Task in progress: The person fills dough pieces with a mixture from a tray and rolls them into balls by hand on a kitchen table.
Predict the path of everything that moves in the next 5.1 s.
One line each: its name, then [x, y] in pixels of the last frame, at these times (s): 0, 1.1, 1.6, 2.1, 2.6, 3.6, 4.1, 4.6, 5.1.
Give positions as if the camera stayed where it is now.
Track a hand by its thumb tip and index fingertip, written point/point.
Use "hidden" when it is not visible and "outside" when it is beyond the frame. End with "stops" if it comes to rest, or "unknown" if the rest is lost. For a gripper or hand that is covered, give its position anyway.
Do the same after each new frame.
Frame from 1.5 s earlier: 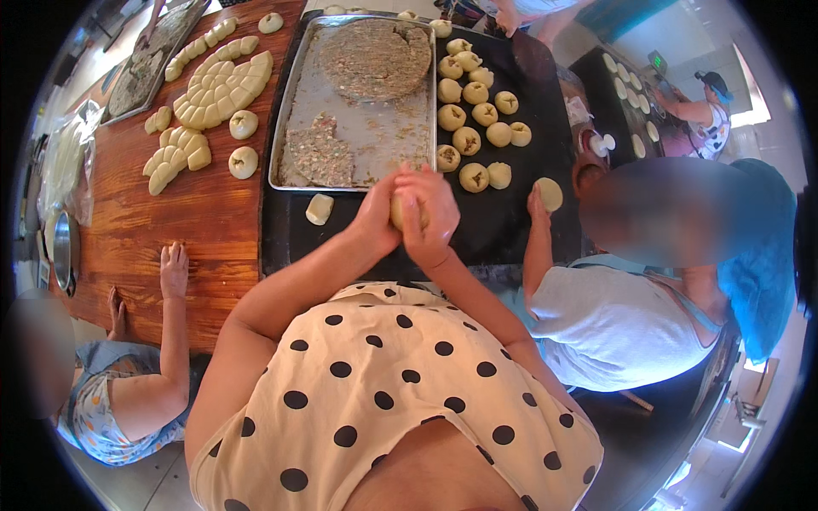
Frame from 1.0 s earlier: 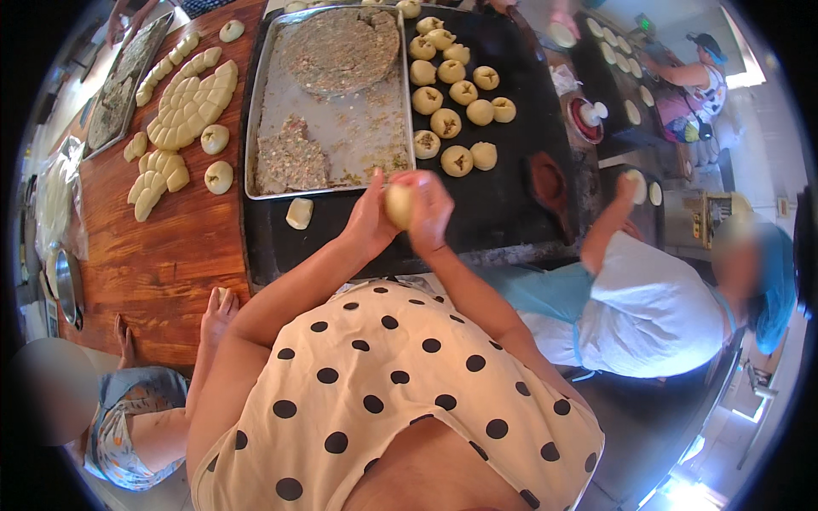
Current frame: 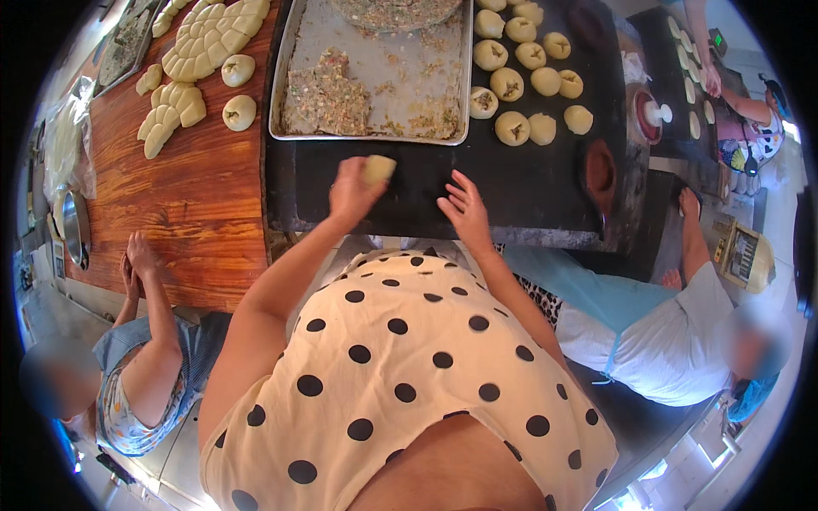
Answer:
pale yellow dough piece: [377, 170] [335, 191] [471, 147] [455, 194] [448, 191] [465, 194] [454, 188] [458, 191] [369, 184]
left hand: [381, 183]/[366, 162] [289, 222]/[292, 217] [313, 210]/[319, 207] [350, 190]/[355, 189] [347, 197]/[353, 196] [334, 209]/[340, 206] [377, 205]/[383, 203] [410, 194]/[414, 192] [358, 176]/[371, 177]
right hand: [444, 197]/[456, 173] [347, 196]/[342, 177] [466, 154]/[478, 139] [464, 174]/[484, 165] [456, 156]/[489, 147] [443, 158]/[478, 146] [467, 173]/[495, 163] [466, 199]/[479, 203] [399, 110]/[401, 104]

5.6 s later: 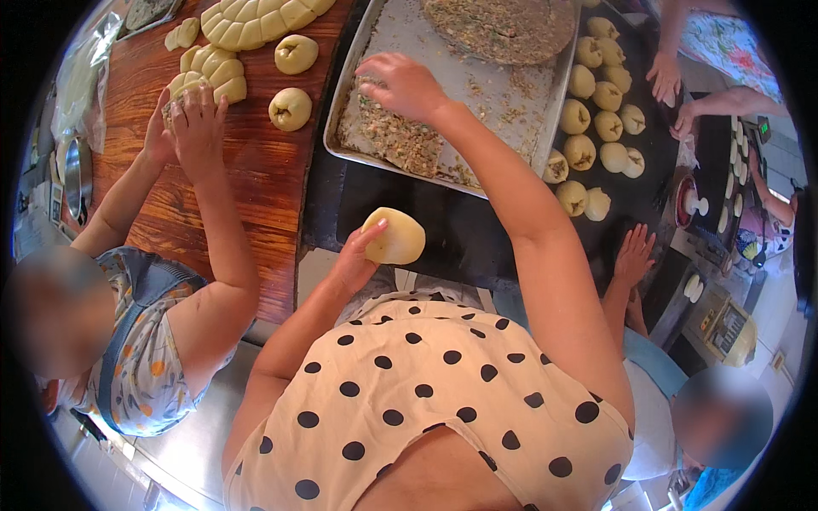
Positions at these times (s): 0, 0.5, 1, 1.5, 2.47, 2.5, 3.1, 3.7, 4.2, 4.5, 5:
pale yellow dough piece: [394, 236] [377, 230] [377, 224] [378, 227] [493, 183] [497, 184] [505, 183] [500, 185] [488, 178] [478, 163] [466, 171]
chunk of brown filling: hidden hidden [391, 142] [385, 126] [488, 172] [494, 177] [510, 188] [504, 188] [494, 176] [475, 168] [461, 182]
left hand: [382, 222]/[393, 219] [364, 218]/[374, 216] [366, 211]/[376, 210] [365, 213]/[377, 210] [477, 146]/[497, 145] [483, 149]/[503, 148] [517, 176]/[515, 154] [517, 155]/[522, 148] [472, 130]/[493, 143] [460, 99]/[506, 128] [438, 99]/[486, 120]
right hand: [365, 89]/[364, 73] [380, 78]/[406, 76] [383, 138]/[386, 108] [375, 126]/[384, 108] [548, 182]/[533, 144] [558, 181]/[533, 146] [543, 163]/[526, 142] [542, 149]/[508, 134] [490, 163]/[490, 153] [501, 140]/[502, 126] [506, 169]/[499, 145]

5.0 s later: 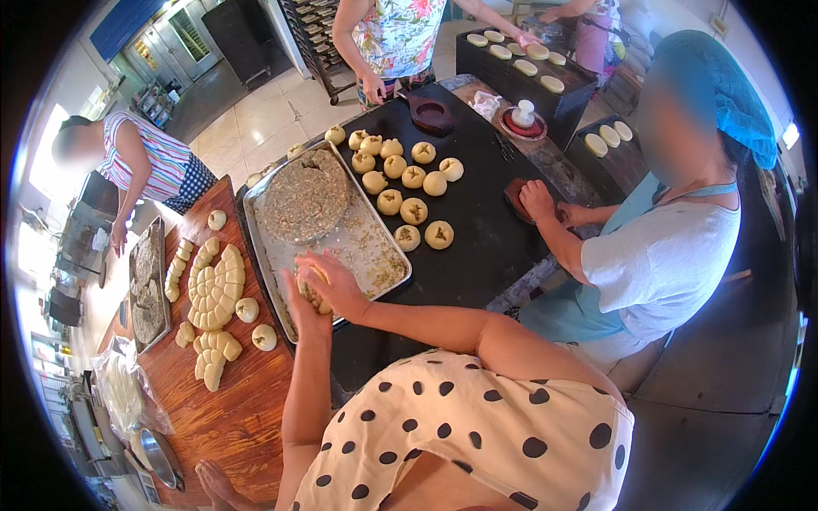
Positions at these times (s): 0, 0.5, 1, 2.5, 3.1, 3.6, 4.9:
pale yellow dough piece: [316, 287] [322, 269] [310, 292] [322, 285] [321, 280] [327, 278] [340, 278]
chunk of brown filling: [312, 293] [323, 269] [304, 291] hidden [321, 279] [329, 276] [341, 276]
left hand: [279, 273]/[312, 261] [285, 253]/[313, 244] [279, 274]/[303, 264] [301, 267]/[316, 257] [303, 274]/[311, 252] [314, 271]/[322, 252] [269, 263]/[316, 238]
right hand: [309, 269]/[306, 264] [325, 246]/[315, 248] [314, 252]/[299, 256] [307, 273]/[304, 260] [320, 313]/[297, 247] [322, 288]/[300, 243] [321, 298]/[311, 271]

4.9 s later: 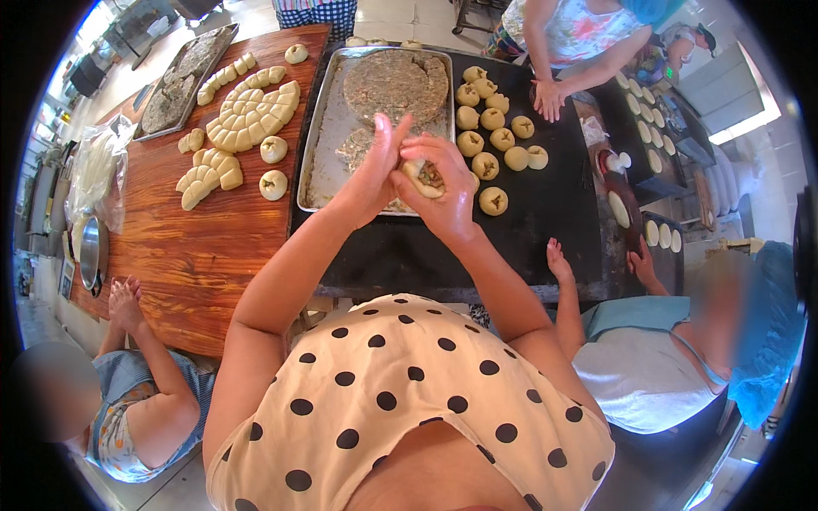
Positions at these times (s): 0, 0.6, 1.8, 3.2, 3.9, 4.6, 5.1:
pale yellow dough piece: [426, 176] [416, 182] [404, 197] [420, 191] [393, 188] [377, 188] [404, 203]
left hand: [371, 113]/[419, 126] [386, 138]/[430, 139] [386, 159]/[417, 153] [402, 159]/[427, 165] [365, 152]/[398, 165] [353, 151]/[383, 168] [386, 174]/[403, 174]
right hand: [395, 181]/[410, 150] [393, 188]/[409, 161] [403, 179]/[403, 162] [430, 175]/[421, 155] [409, 166]/[410, 160] [384, 176]/[389, 173] [387, 187]/[386, 179]

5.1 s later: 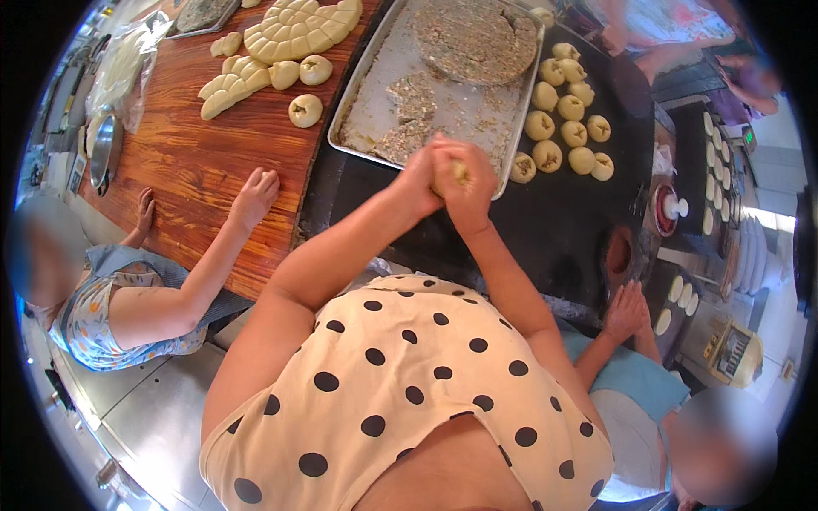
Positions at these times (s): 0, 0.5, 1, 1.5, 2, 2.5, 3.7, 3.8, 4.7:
pale yellow dough piece: [451, 176] [498, 201] [592, 188] [590, 199] stops
cluster of cut dough pieces: [234, 83] [234, 83] [234, 83] [234, 83] [245, 85] [231, 84] [231, 155] [231, 155] [277, 179]
pale yellow dough piece: hidden hidden hidden hidden hidden hidden [231, 198] [231, 198] [272, 214]
pale yellow dough piece: hidden hidden hidden hidden hidden hidden [242, 181] [242, 181] [278, 201]
left hand: [440, 136]/[459, 142] [509, 167]/[524, 182] [403, 140]/[411, 145] [225, 89]/[219, 90] [256, 57]/[253, 54] [236, 64]/[240, 67] [206, 173]/[193, 176] [229, 196]/[200, 195] [291, 214]/[257, 174]
right hand: [438, 158]/[440, 148] [537, 186]/[520, 185] [586, 186]/[594, 179] [302, 146]/[300, 134] [257, 92]/[283, 89] [251, 101]/[263, 89] [232, 116]/[240, 101] [212, 122]/[220, 101] [275, 159]/[282, 145]

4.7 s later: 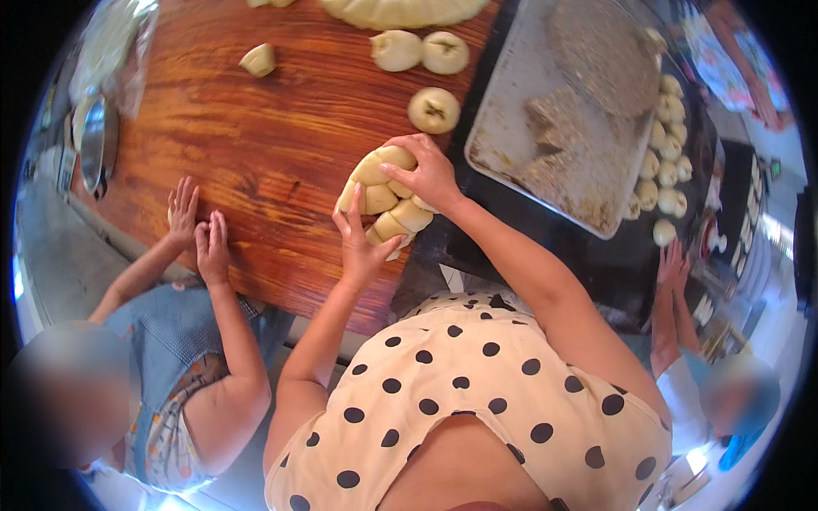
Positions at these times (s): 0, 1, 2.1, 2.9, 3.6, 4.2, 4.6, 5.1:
cluster of cut dough pieces: [387, 195] [519, 231] [522, 222] stops
pale yellow dough piece: [383, 240] [516, 266] [582, 274] [597, 277] [588, 268] [588, 272] [578, 248] [502, 246]
pale yellow dough piece: [392, 226] [530, 252] hidden [562, 252] stops
left hand: [406, 238]/[357, 186] [516, 276]/[487, 248] [553, 266]/[567, 261] [558, 290]/[576, 264] [570, 292]/[597, 260] [580, 270]/[575, 259] [568, 221]/[582, 225] [490, 230]/[507, 217]
right hand: [385, 169]/[391, 148] [516, 272]/[531, 254] [600, 250]/[615, 262] [596, 241]/[617, 240] [600, 262]/[616, 262] [589, 272]/[593, 272] [609, 233]/[616, 221] [516, 101]/[520, 71]

